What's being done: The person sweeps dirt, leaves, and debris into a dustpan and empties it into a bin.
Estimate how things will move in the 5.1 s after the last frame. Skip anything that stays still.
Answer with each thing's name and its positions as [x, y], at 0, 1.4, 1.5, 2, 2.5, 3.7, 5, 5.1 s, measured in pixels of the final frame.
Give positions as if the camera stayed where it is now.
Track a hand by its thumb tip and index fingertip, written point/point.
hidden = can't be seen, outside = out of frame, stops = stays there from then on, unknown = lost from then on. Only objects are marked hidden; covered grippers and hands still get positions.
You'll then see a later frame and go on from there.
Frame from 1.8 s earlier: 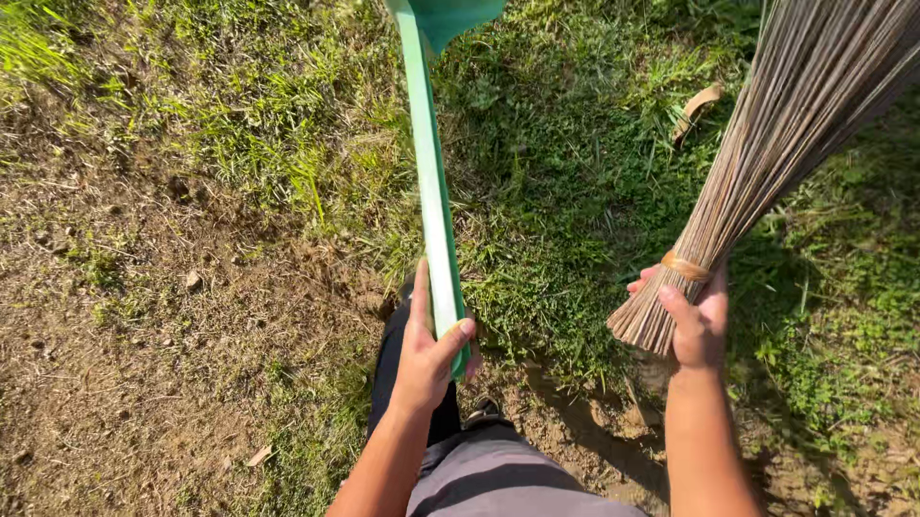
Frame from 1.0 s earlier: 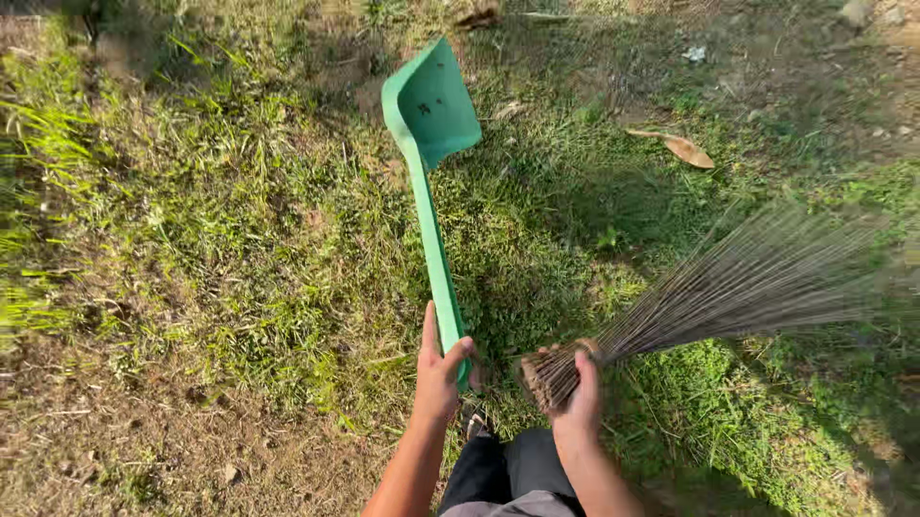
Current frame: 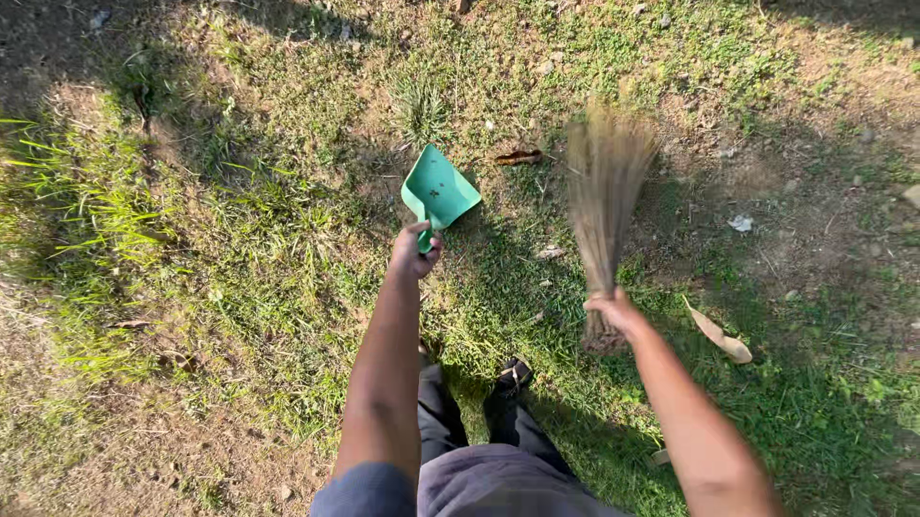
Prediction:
green long-handled dustpan: [434, 198] outside outside outside outside outside outside outside
stick broom: [604, 223] outside outside outside outside outside outside outside
left hand: [428, 221]/[430, 225] outside/[334, 7] outside outside outside outside outside outside
right hand: [580, 304]/[591, 289] [488, 78]/[507, 60] [509, 44]/[531, 26] outside outside outside outside outside

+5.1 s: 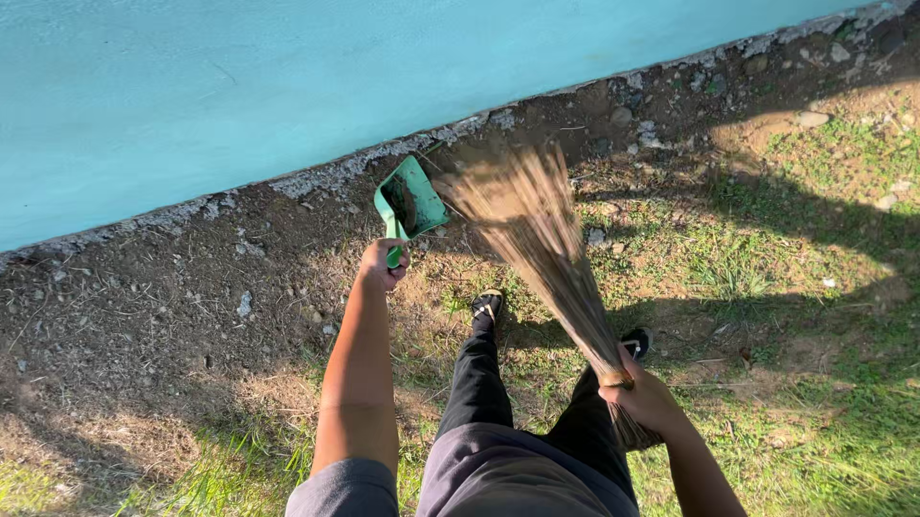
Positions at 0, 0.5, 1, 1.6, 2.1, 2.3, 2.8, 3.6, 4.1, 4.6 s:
green long-handled dustpan: [404, 207] [394, 232] [398, 237] [564, 223] [871, 259] outside outside outside outside outside
stick broom: [551, 273] [517, 286] [462, 306] [705, 296] [915, 381] outside outside outside outside outside
grey-brown dry leaf: hidden hidden hidden [535, 199] [746, 204] [830, 221] outside outside outside outside
left hand: [400, 241]/[400, 245] [367, 258]/[375, 259] [382, 282]/[382, 285] [474, 306]/[479, 307] [747, 309]/[739, 303] [886, 320]/[869, 314] outside outside outside outside
right hand: [598, 389]/[608, 331] [563, 393]/[579, 348] [507, 402]/[518, 353] [694, 449]/[728, 406] [830, 490]/[853, 462] [898, 494]/[906, 472] outside outside outside outside

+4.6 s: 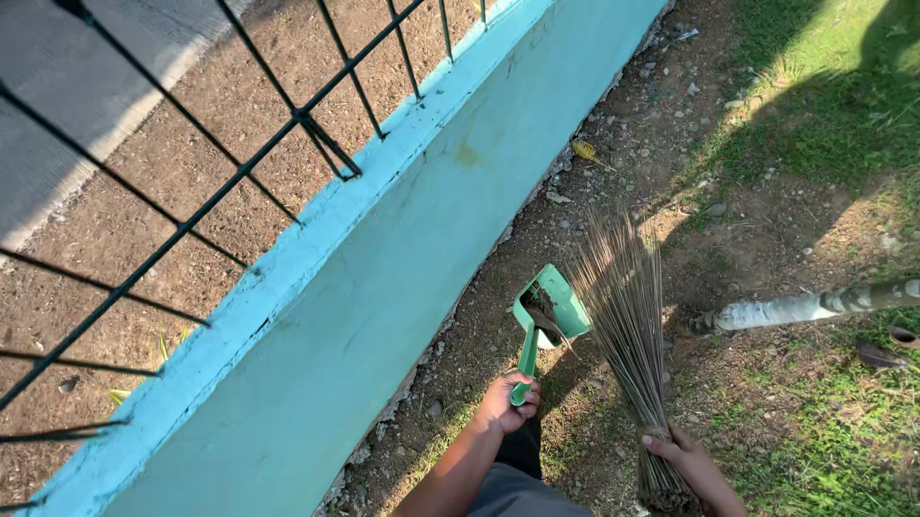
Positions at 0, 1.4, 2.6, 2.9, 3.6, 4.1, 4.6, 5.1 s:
green long-handled dustpan: [543, 317] [571, 158] [574, 170] [631, 191] [783, 378] [859, 410] outside outside
stick broom: [635, 352] [677, 122] [642, 203] [690, 264] outside outside outside outside
grey-brown dry leaf: [543, 319] hidden hidden hidden hidden [880, 413] outside outside
yellow leaf: [585, 151] [585, 151] [575, 219] [620, 238] [739, 392] outside stops
left hand: [526, 378]/[527, 375] [557, 161]/[554, 167] [539, 205]/[541, 213] [555, 231]/[564, 232] [687, 373]/[683, 381] [742, 405]/[744, 404] [822, 425]/[813, 425] [883, 470]/[876, 479]
right hand: [646, 435]/[665, 423] [722, 140]/[712, 131] [657, 262]/[676, 241] [667, 339]/[701, 327] outside outside outside/[912, 489] outside

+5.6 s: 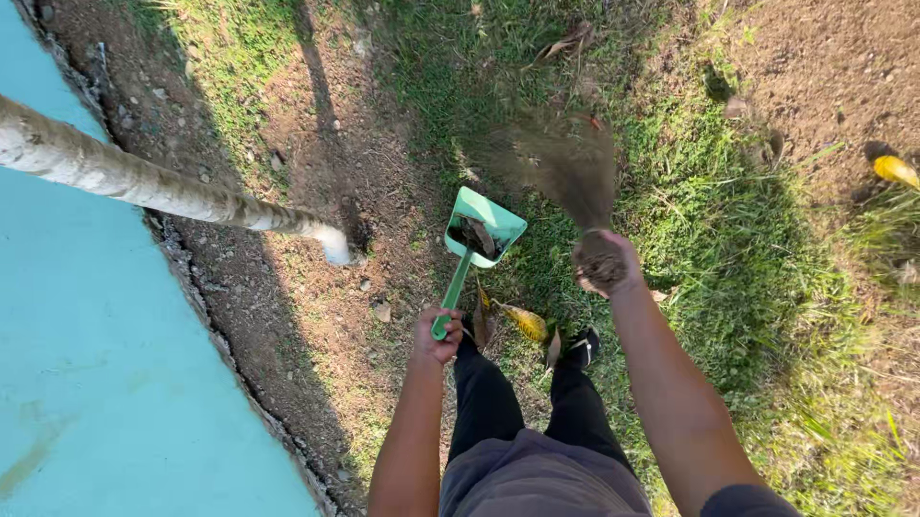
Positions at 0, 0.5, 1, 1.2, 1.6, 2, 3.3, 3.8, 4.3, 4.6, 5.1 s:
green long-handled dustpan: [476, 243] [481, 240] [482, 234] [487, 232] [491, 231] [455, 271] [463, 416] [532, 393] [557, 383] [564, 323] [578, 231]
stick broom: [582, 194] [612, 195] [519, 87] [638, 133] [658, 219] [671, 230] [605, 484] [657, 504] [677, 459] [827, 378] [824, 322]
grey-brown dry leaf: [480, 237] [484, 234] [484, 229] [485, 228] [491, 225] [458, 260] [468, 405] [541, 384] [565, 373] [572, 314] [586, 222]
left hand: [444, 309]/[446, 309] [454, 315]/[461, 313] [479, 290]/[480, 292] [490, 285]/[488, 287] [488, 280]/[491, 284] [425, 373]/[432, 371] [439, 493]/[443, 485] [482, 483]/[489, 470] [501, 481]/[509, 471] [500, 426]/[502, 418] [519, 324]/[525, 326]
right hand: [607, 232]/[580, 231] [629, 238]/[614, 239] [535, 132]/[524, 145] [571, 166]/[570, 165] [700, 264]/[681, 263] [638, 350]/[629, 332] outside outside outside [757, 461]/[786, 439] [775, 414]/[774, 396]

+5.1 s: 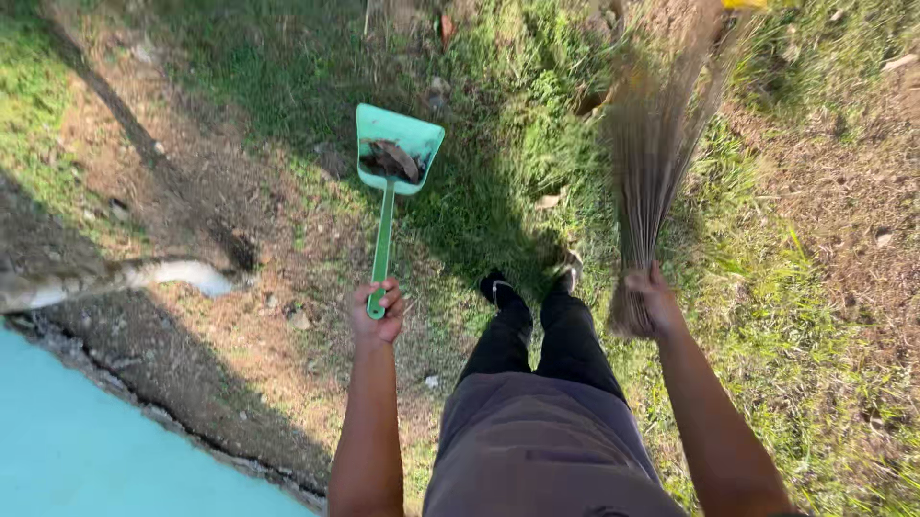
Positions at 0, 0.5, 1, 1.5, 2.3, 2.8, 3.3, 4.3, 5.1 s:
green long-handled dustpan: [394, 171] [396, 148] [387, 128] [384, 112] [384, 102] [404, 117] [434, 157] [566, 218] [582, 243]
stick broom: [650, 180] [650, 74] [485, 23] outside outside [557, 87] [644, 242] [661, 295] [758, 244]
grey-brown dry leaf: [398, 159] [399, 140] [388, 117] [384, 102] [382, 94] [405, 110] [437, 149] [574, 206] [590, 232]
left hand: [369, 285]/[379, 284] [382, 232]/[385, 233] [374, 231]/[384, 233] [381, 208]/[388, 204] [399, 184]/[398, 185] [399, 186]/[400, 190] [419, 241]/[420, 244] [507, 337]/[516, 321] [533, 359]/[534, 341]
right hand: [630, 281]/[634, 264] [613, 205]/[649, 162] [476, 58]/[478, 78] [513, 14]/[516, 26] [483, 19]/[477, 36] [599, 124]/[582, 137] [684, 296]/[659, 299] [677, 371]/[671, 347] [706, 304]/[721, 287]

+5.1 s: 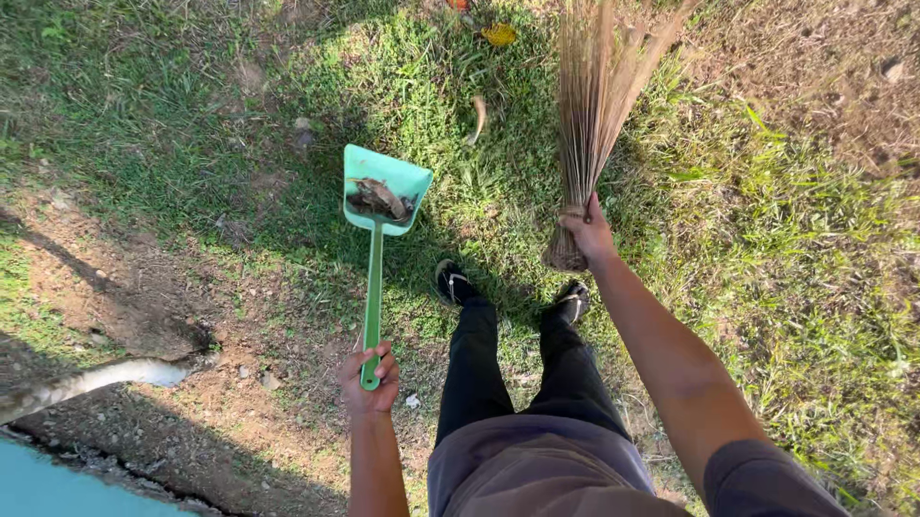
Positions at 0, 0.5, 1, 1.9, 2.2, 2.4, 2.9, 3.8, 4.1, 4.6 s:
green long-handled dustpan: [382, 213] [402, 221] [404, 221] [530, 191] [685, 198] [807, 244] outside outside outside outside
stick broom: [592, 132] [620, 136] [540, 157] [662, 244] [751, 370] [808, 404] outside outside outside outside
grey-brown dry leaf: [384, 198] [407, 207] [410, 206] [544, 179] [702, 193] [823, 244] outside outside outside outside
left hand: [367, 350]/[376, 330] [392, 355]/[395, 332] [389, 358]/[398, 343] [477, 309]/[477, 308] [581, 292]/[586, 284] [682, 316]/[688, 299] [787, 482]/[791, 462] outside outside outside
right hand: [564, 220]/[588, 194] [565, 232]/[600, 209] [555, 258]/[579, 218] [653, 368]/[684, 341] [683, 436]/[717, 428] [712, 436]/[718, 429] outside/[723, 516] outside outside outside

